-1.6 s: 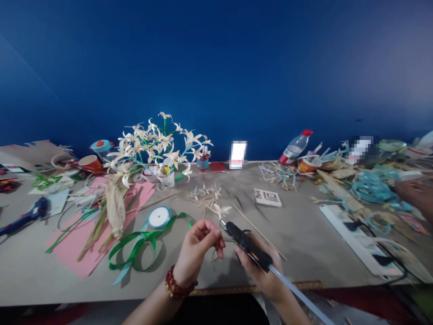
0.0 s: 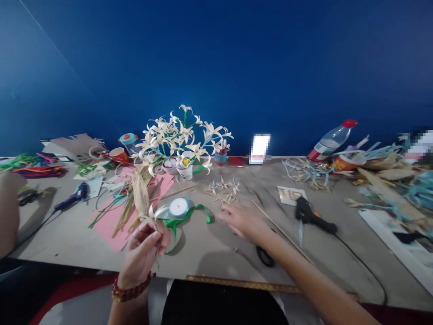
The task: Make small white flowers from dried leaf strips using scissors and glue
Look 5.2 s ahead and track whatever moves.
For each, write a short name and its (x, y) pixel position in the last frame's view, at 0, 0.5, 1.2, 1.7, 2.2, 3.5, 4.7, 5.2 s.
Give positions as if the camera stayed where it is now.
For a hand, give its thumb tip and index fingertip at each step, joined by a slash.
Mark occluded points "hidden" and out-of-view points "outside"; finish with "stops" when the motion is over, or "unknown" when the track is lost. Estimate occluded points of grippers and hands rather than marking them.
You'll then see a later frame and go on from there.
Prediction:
small white dried-leaf flower: (154, 217) (151, 214) (226, 215) (231, 215) (231, 215) (230, 219) (231, 222) (236, 221)
green satin ribbon: (176, 224) (190, 297) (213, 271) (217, 267) (215, 273) (213, 251) (216, 244) (218, 245)
left hand: (159, 229)/(158, 233) (159, 230)/(158, 233) (226, 233)/(222, 238) (229, 232)/(224, 238) (231, 232)/(226, 237) (225, 238)/(226, 244) (227, 240)/(229, 246) (232, 239)/(231, 247)
right hand: (230, 220)/(219, 217) (206, 247)/(211, 240) (237, 233)/(235, 233) (234, 227)/(236, 229) (235, 225)/(237, 229) (234, 227)/(237, 221) (235, 231)/(235, 232) (238, 230)/(237, 229)

